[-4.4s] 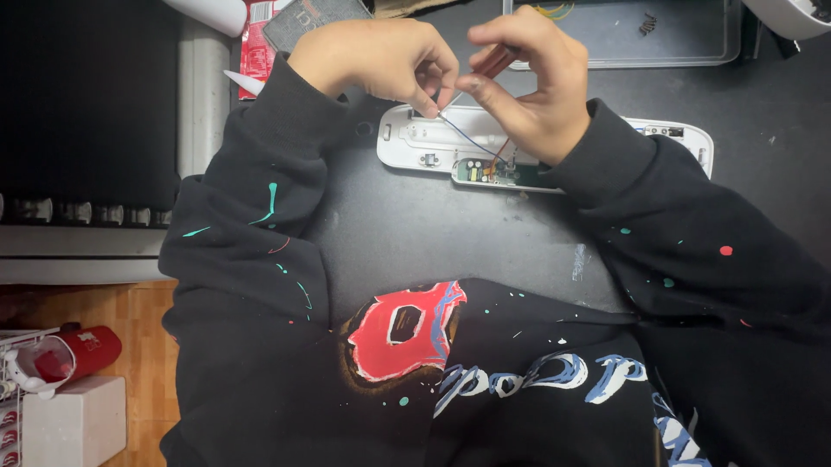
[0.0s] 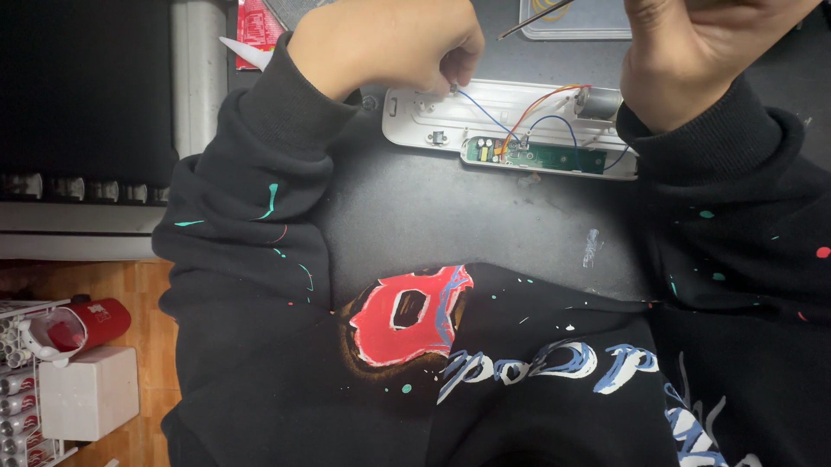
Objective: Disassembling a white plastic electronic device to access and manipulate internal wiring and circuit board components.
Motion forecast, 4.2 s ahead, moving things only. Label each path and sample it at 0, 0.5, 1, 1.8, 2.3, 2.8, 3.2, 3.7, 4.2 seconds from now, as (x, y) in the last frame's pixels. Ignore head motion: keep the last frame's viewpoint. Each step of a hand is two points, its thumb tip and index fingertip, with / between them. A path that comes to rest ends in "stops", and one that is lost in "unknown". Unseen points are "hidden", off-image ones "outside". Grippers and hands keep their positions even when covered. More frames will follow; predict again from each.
thin blue wire: (487, 113) (485, 114) (485, 114) (468, 85) (466, 89) (465, 89) (467, 88) (489, 108) (489, 114)
left hand: (429, 88)/(446, 89) (422, 80)/(440, 88) (437, 80)/(437, 84) (449, 85)/(444, 84) (435, 82)/(435, 87) (430, 85)/(431, 88) (443, 83)/(432, 82) (445, 93)/(447, 92) (444, 95)/(446, 92)

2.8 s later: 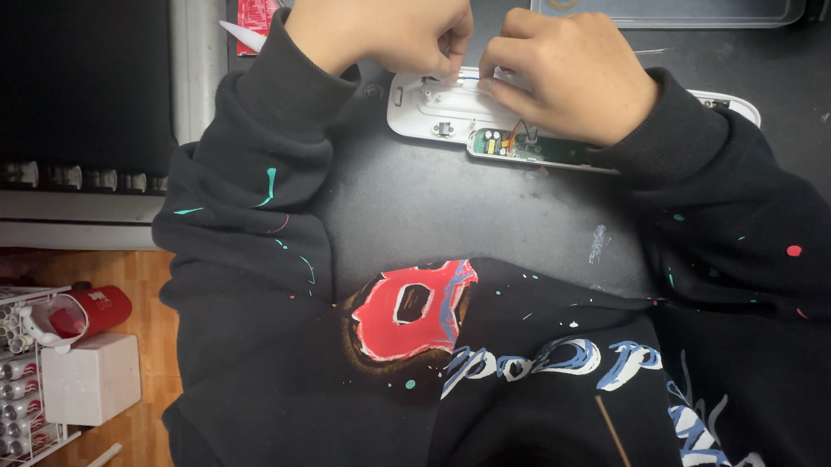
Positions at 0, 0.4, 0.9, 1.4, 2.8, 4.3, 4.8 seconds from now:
red-handled screwdriver: hidden hidden hidden (508, 37) (497, 50) (500, 60) (497, 60)
thin blue wire: (471, 78) (474, 77) (496, 98) (495, 104) stops
left hand: (436, 73)/(437, 77) (449, 71)/(438, 71) (451, 82)/(454, 80) stops
right hand: (492, 79)/(499, 72) (487, 83)/(500, 72) (550, 49)/(480, 10) (517, 22)/(535, 10) (490, 51)/(479, 21) (518, 66)/(483, 24) (476, 59)/(484, 40)

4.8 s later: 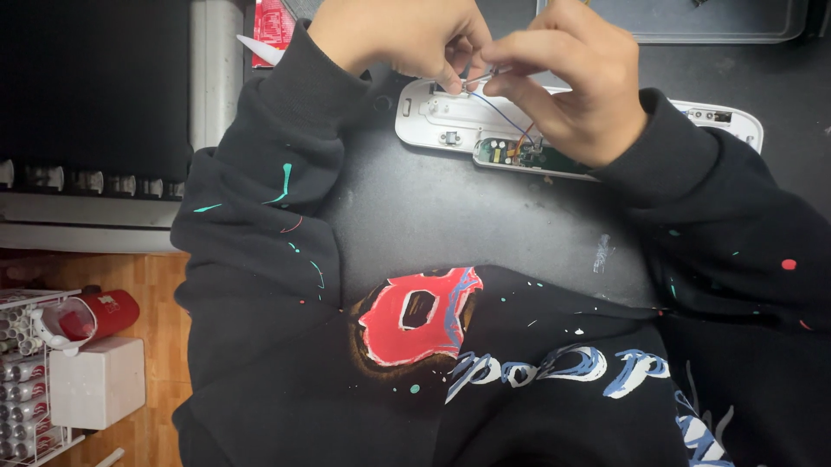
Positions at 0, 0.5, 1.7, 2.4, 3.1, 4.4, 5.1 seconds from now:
red-handled screwdriver: (504, 70) (511, 41) (504, 60) (511, 60) (524, 60) outside (582, 71)
left hand: (458, 96)/(464, 91) (457, 96)/(469, 71) (453, 92)/(456, 84) (458, 97)/(460, 87) (458, 94)/(462, 91) (466, 88)/(469, 93) (600, 263)/(604, 257)
right hand: (483, 69)/(491, 51) (504, 35)/(509, 27) (525, 48)/(500, 34) (523, 66)/(492, 14) (517, 66)/(518, 32) (592, 30)/(605, 32) (601, 75)/(591, 45)

